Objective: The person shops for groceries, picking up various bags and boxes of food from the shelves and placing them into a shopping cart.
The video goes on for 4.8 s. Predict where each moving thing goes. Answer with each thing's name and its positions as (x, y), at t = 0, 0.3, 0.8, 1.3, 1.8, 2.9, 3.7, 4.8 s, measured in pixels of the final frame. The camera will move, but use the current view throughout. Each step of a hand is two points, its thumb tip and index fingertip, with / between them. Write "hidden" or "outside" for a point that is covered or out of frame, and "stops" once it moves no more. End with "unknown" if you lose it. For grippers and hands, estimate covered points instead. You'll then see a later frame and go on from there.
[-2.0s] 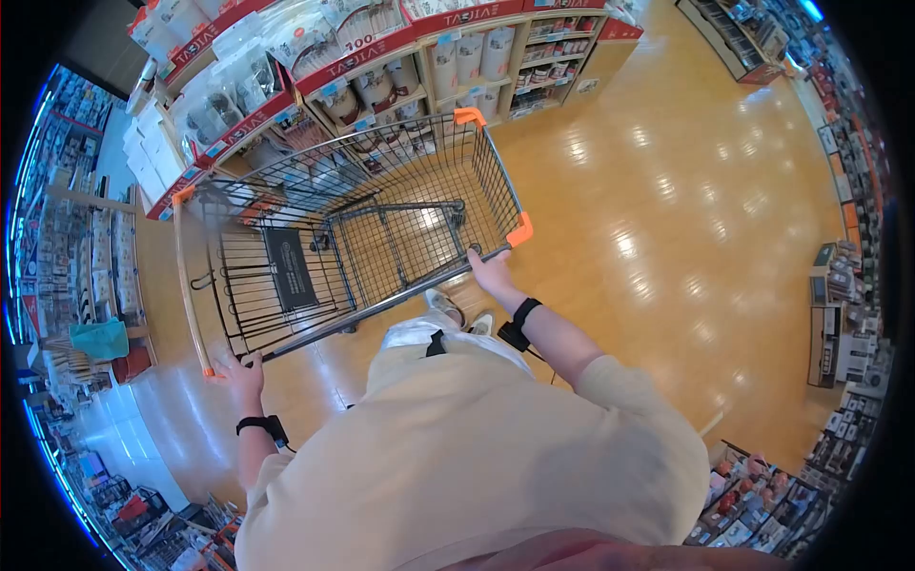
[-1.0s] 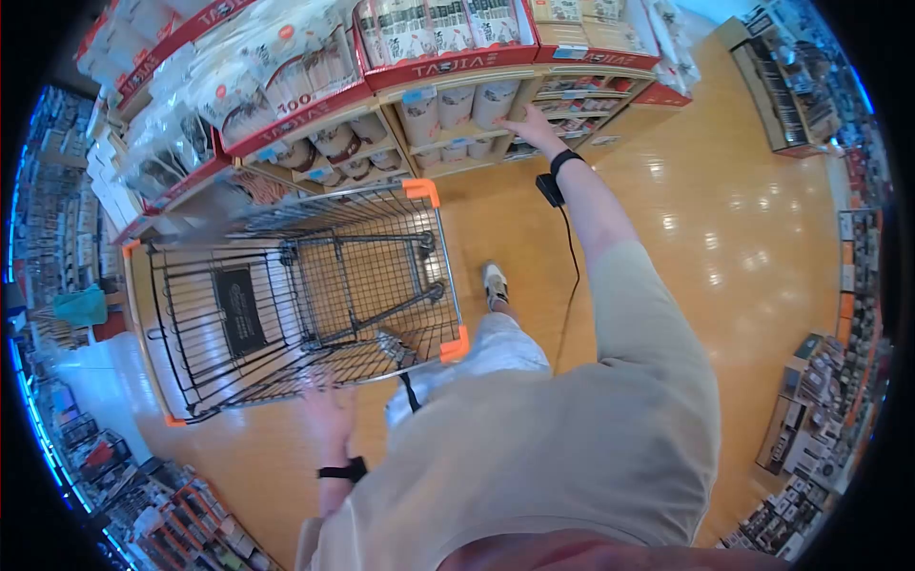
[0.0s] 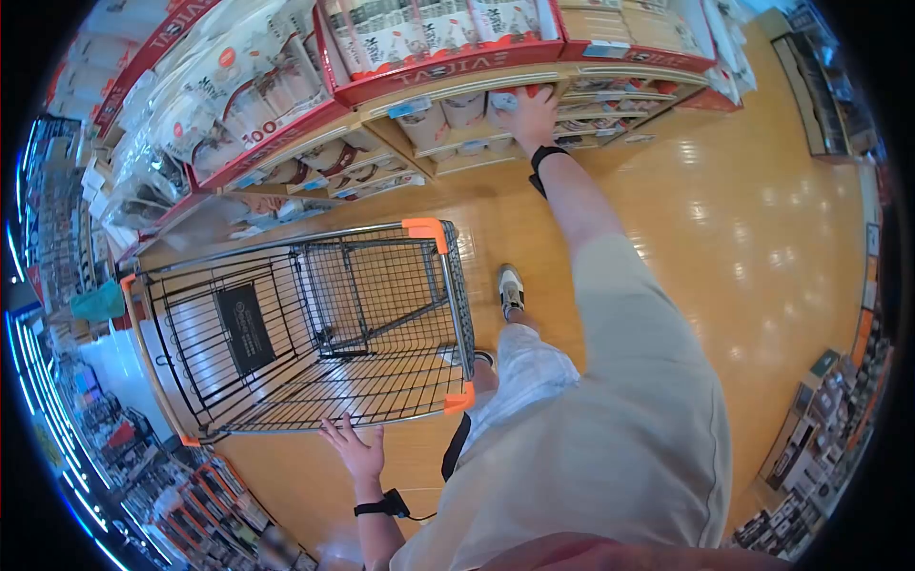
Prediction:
metal shopping cart with orange corners: (315, 325) (315, 326) (311, 329) (299, 346) (303, 397) (319, 382) (381, 358) (391, 342)
white cup sleeve with orange top: (512, 108) (510, 111) (496, 118) (542, 142) (391, 299) (314, 297) (343, 307) (343, 307)
left hand: (380, 428)/(344, 414) (381, 429)/(345, 416) (380, 429)/(345, 416) (382, 430)/(348, 420) (416, 451)/(387, 430) (414, 477)/(391, 453) (445, 465)/(430, 453) (442, 456)/(431, 453)
right hand: (503, 115)/(521, 88) (503, 127)/(525, 103) (501, 129)/(520, 108) (569, 144)/(577, 134) (461, 465)/(468, 425) (293, 309)/(297, 305) (519, 137)/(540, 121) (475, 112)/(482, 86)

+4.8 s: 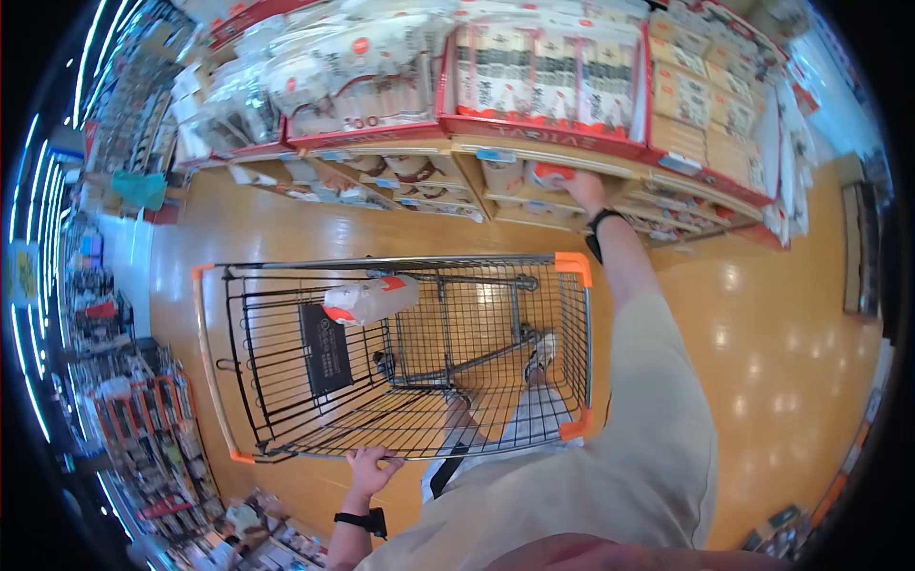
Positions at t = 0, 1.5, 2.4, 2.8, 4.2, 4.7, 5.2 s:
metal shopping cart with orange corners: (400, 350) (364, 364) (366, 351) (362, 371) (399, 348) (390, 342) (392, 333)
white cup sleeve with orange top: (370, 300) (370, 300) (365, 304) (403, 293) (596, 207) (586, 186) (588, 189)
left hand: (402, 464)/(393, 458) (399, 469)/(395, 452) (392, 452)/(394, 442) (384, 460)/(384, 446) (380, 469)/(377, 454) (371, 472)/(368, 460) (387, 460)/(379, 451)
right hand: (552, 182)/(566, 160) (412, 321)/(404, 267) (349, 318)/(352, 307) (405, 268)/(404, 267) (623, 224)/(625, 222) (586, 193)/(618, 182) (586, 208)/(616, 190)

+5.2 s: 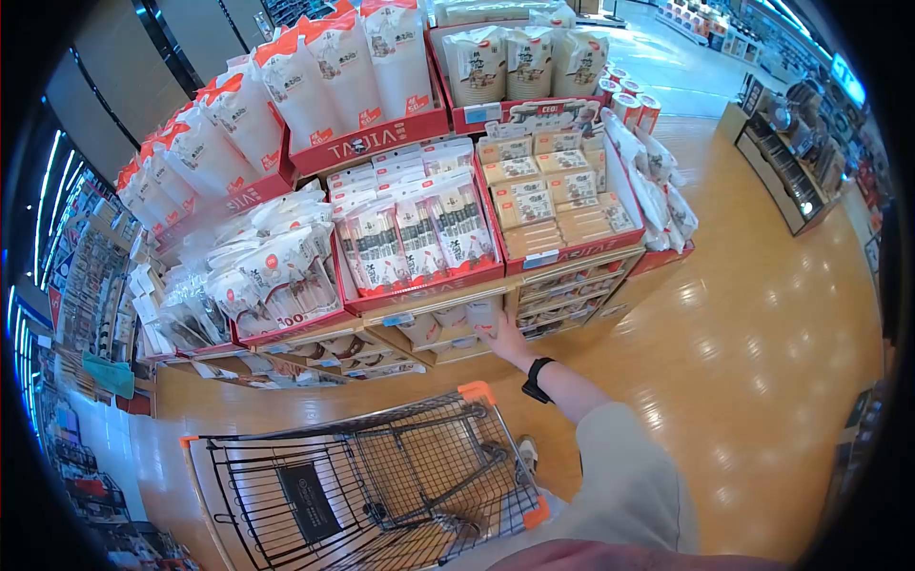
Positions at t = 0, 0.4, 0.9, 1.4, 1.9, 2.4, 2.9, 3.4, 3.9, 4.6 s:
metal shopping cart with orange corners: (365, 478) (351, 477) (335, 480) (347, 454) (352, 441) (339, 445) (338, 458) (338, 450) (339, 441) (330, 458)
beige paper cup pack: (476, 67) (476, 67) (476, 67) (476, 67) (474, 68) (452, 44) (372, 308) (422, 388) (359, 456) (359, 456)
white cup sleeve with orange top: (397, 57) (397, 57) (397, 57) (397, 57) (397, 57) (397, 57) (397, 57) (397, 57) (397, 55) (379, 15)
left hand: outside (378, 557)/(371, 561) (359, 543)/(358, 543) (375, 527)/(371, 530) (382, 518)/(377, 523) stops
right hand: (481, 330)/(500, 305) (553, 330)/(555, 307) (604, 63)/(632, 26) (468, 58)/(478, 4) (484, 70)/(463, 28) (477, 51)/(442, 4) (353, 333)/(287, 295) (398, 390)/(361, 386) (379, 42)/outside outside

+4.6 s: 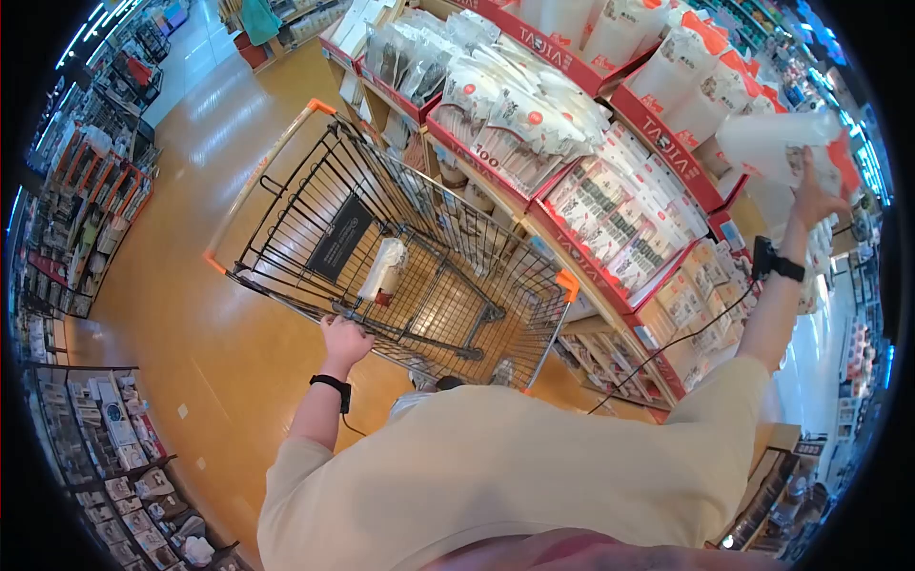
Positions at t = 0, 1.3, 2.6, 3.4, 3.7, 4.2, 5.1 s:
metal shopping cart with orange corners: (393, 264) (397, 260) (365, 262) (411, 278) (409, 267) (405, 275) (401, 284)
white cup sleeve with orange top: (786, 148) (413, 288) stops
white bag of straws marked 100: (515, 138) (522, 142) (472, 303) stops
red and white chopstick packet: (618, 226) hidden hidden (617, 229) (600, 210) (617, 221) (516, 333)
right hand: (803, 143)/(841, 174) (536, 151)/(570, 121) (463, 300)/(468, 286) (610, 222)/(639, 218) (592, 188)/(620, 196) (619, 217)/(629, 213) (533, 331)/(536, 323)

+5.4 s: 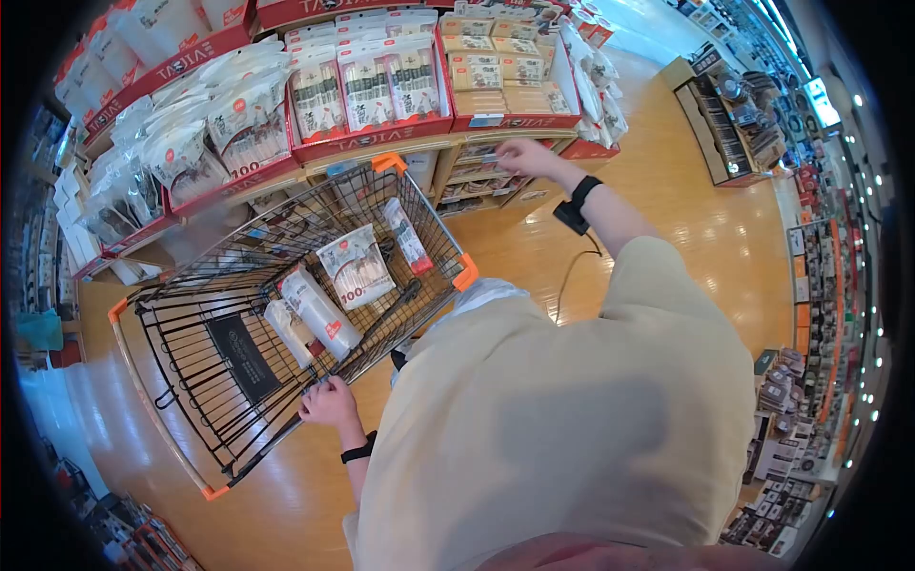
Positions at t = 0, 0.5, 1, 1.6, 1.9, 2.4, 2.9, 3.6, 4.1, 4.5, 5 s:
metal shopping cart with orange corners: (300, 321) (310, 300) (325, 285) (326, 283) (329, 283) (327, 285) (317, 293) (318, 297) (316, 297) (320, 290) (316, 284)
small tan toothpick pack: (522, 69) (522, 69) (512, 72) (515, 63) (486, 70) (463, 82) (479, 88) (373, 275) (397, 295) (411, 291) (411, 291)
small tan toothpick pack: (475, 71) (475, 71) (475, 71) (475, 71) (475, 71) (462, 70) (469, 81) (363, 261) (389, 282) (392, 265) (392, 265)
left hand: (327, 379)/(328, 387) (393, 333)/(378, 337) (417, 319)/(406, 325) (417, 315)/(407, 324) (418, 313)/(409, 323) (417, 314)/(408, 323) (418, 312)/(411, 322) (419, 311)/(412, 325) (421, 309)/(411, 324) (423, 309)/(414, 323) (417, 314)/(410, 327)
right hand: (497, 164)/(496, 158) (544, 71)/(554, 52) (522, 75)/(524, 39) (539, 70)/(540, 53) (520, 76)/(513, 57) (495, 92)/(487, 69) (498, 100)/(490, 75) (436, 250)/(407, 231) (441, 274)/(404, 254) (481, 158)/(472, 134) (564, 17)/(573, 1)

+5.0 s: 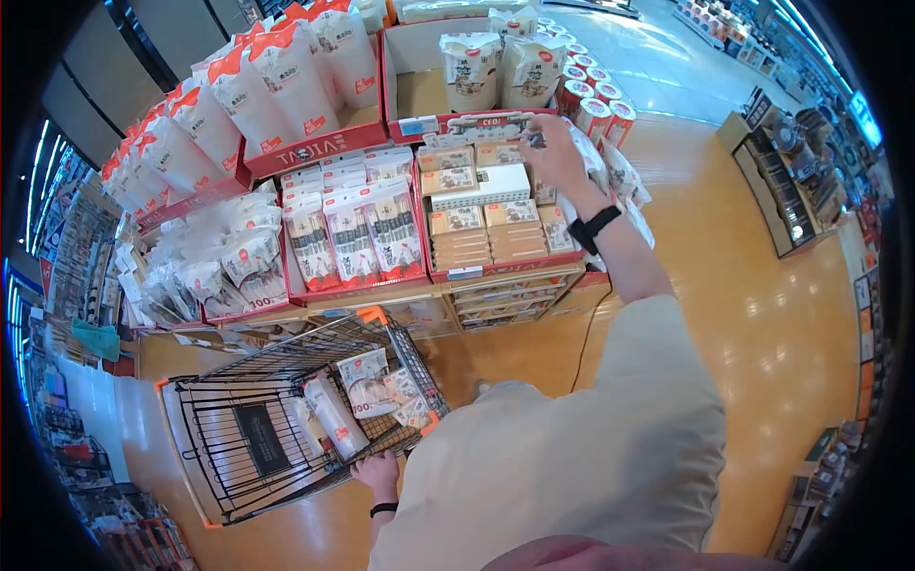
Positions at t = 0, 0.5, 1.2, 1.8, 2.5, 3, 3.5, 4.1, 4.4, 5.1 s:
metal shopping cart with orange corners: (303, 414) (296, 426) (303, 434) (295, 419) (273, 429) (283, 440) (257, 425) (254, 411) (250, 416) (247, 432)
beige paper cup pack: (532, 71) (534, 61) (528, 69) (475, 160) (309, 424) stops
white cup sleeve with orange top: (250, 100) (250, 100) (250, 100) (250, 100) (250, 100) (250, 100) (250, 100) (252, 107) (249, 107) (191, 163)
left hand: (384, 452)/(382, 458) (381, 450)/(379, 459) (381, 453)/(379, 458) (383, 450)/(380, 456) (336, 472)/(329, 471) (312, 482)/(307, 481) (287, 480)/(280, 480) (356, 468)/(344, 474) (357, 467)/(347, 471) (348, 480)/(333, 474)
right hand: (522, 148)/(533, 121) (538, 63)/(532, 37) (534, 56)/(563, 43) (489, 169)/(511, 118) (338, 365)/(346, 334) (415, 383)/(419, 364) (282, 190)/(294, 136) (232, 95)/(232, 49) (223, 106)/(220, 64) (163, 158)/(159, 111)

